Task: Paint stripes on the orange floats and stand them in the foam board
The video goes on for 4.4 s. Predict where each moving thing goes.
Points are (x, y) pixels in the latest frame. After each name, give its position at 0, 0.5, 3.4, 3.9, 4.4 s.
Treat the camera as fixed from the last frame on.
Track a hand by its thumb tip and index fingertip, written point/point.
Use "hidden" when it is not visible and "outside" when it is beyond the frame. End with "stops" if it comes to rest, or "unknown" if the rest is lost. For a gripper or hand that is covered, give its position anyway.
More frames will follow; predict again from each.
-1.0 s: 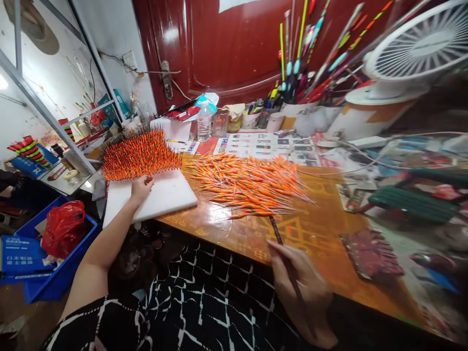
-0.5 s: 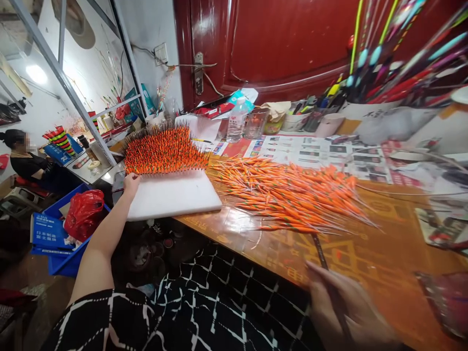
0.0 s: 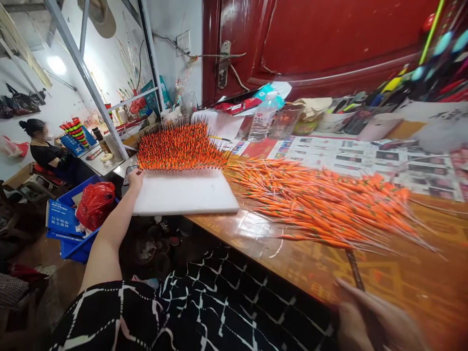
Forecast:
left hand: (144, 171)/(145, 173) (148, 173)/(148, 174) outside unknown

